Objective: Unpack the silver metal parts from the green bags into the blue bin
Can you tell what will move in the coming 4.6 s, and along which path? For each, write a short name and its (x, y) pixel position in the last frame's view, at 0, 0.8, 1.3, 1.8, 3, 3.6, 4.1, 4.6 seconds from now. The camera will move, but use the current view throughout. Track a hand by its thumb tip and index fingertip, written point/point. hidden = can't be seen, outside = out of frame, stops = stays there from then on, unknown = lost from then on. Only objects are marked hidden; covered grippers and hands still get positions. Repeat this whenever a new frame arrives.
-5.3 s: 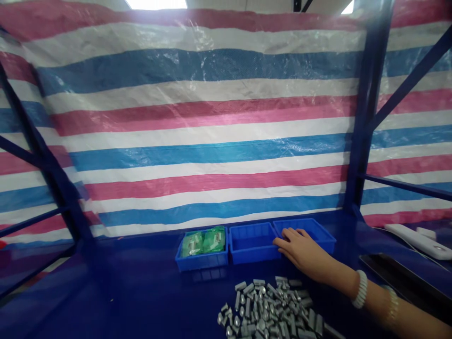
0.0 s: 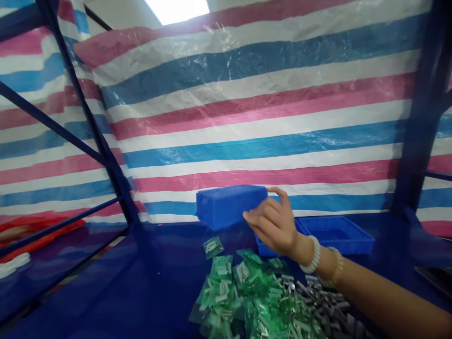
blue plastic bin: (230, 205) (224, 237) (230, 240) (239, 242) stops
bunch of green bags: (247, 299) (247, 299) (247, 299) (247, 299) (247, 299) (243, 305) (239, 307) (242, 303)
pile of silver metal parts: (325, 306) (325, 306) (325, 306) (325, 306) (300, 293) (303, 286) (305, 286) (314, 291)
right hand: (248, 218)/(243, 223) (218, 218)/(219, 214) (218, 218)/(220, 214) (237, 209)/(235, 206) (319, 296)/(295, 285) (287, 338)/(265, 280) (287, 330)/(268, 279) (290, 309)/(270, 276)

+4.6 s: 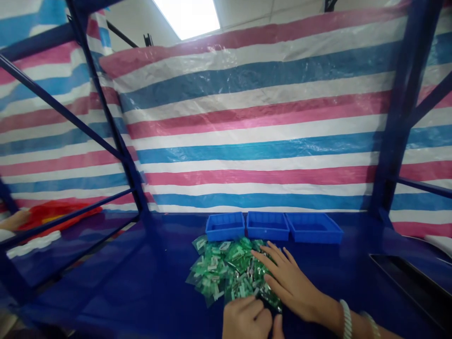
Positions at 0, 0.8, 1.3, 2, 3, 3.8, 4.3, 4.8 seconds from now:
bunch of green bags: (230, 271) (237, 278) (244, 275) (250, 278) (264, 277) stops
pile of silver metal parts: (277, 259) (282, 259) (281, 256) (278, 253) (295, 261) stops
small silver metal sleeve: hidden hidden hidden hidden hidden (319, 297) (315, 292) (319, 283)
left hand: (270, 309)/(268, 333) (213, 304)/(215, 245) (234, 313)/(231, 256) (233, 314)/(235, 258) (245, 231)/(247, 213) (237, 224)/(243, 211) (253, 249)/(264, 247) (249, 242)/(257, 240)
right hand: (265, 277)/(253, 255) outside/(246, 271) (281, 334)/(260, 262) (281, 328)/(264, 260) (291, 269)/(277, 241) (306, 226)/(295, 214) (325, 296)/(317, 291) (325, 283)/(320, 282)

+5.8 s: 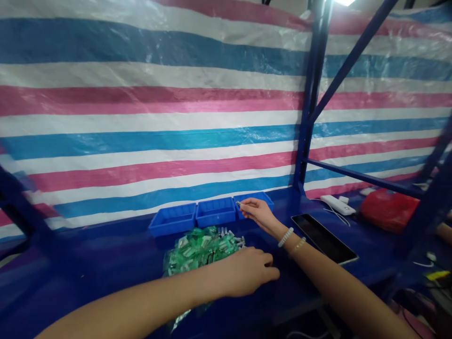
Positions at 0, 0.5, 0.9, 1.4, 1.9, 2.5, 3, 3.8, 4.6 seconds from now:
small silver metal sleeve: (239, 203) (249, 192) (250, 191) (250, 191) (250, 191) (242, 199) (218, 242) (216, 252) (223, 251)
small silver screw: hidden hidden hidden hidden hidden (211, 214) (207, 238) (207, 250) (212, 249)
left hand: (267, 278)/(274, 277) (255, 234)/(259, 238) (235, 222)/(240, 227) (258, 276)/(267, 276) (261, 279)/(269, 280) (212, 216)/(215, 216) (211, 234)/(209, 245) (207, 253)/(207, 253) (215, 254)/(210, 253)
right hand: (241, 206)/(242, 204) (250, 195)/(251, 194) (252, 193)/(253, 193) (252, 194)/(252, 193) (251, 194)/(252, 193) (242, 202)/(244, 201) (214, 244)/(215, 246) (212, 246)/(213, 262) (213, 265)/(215, 251)

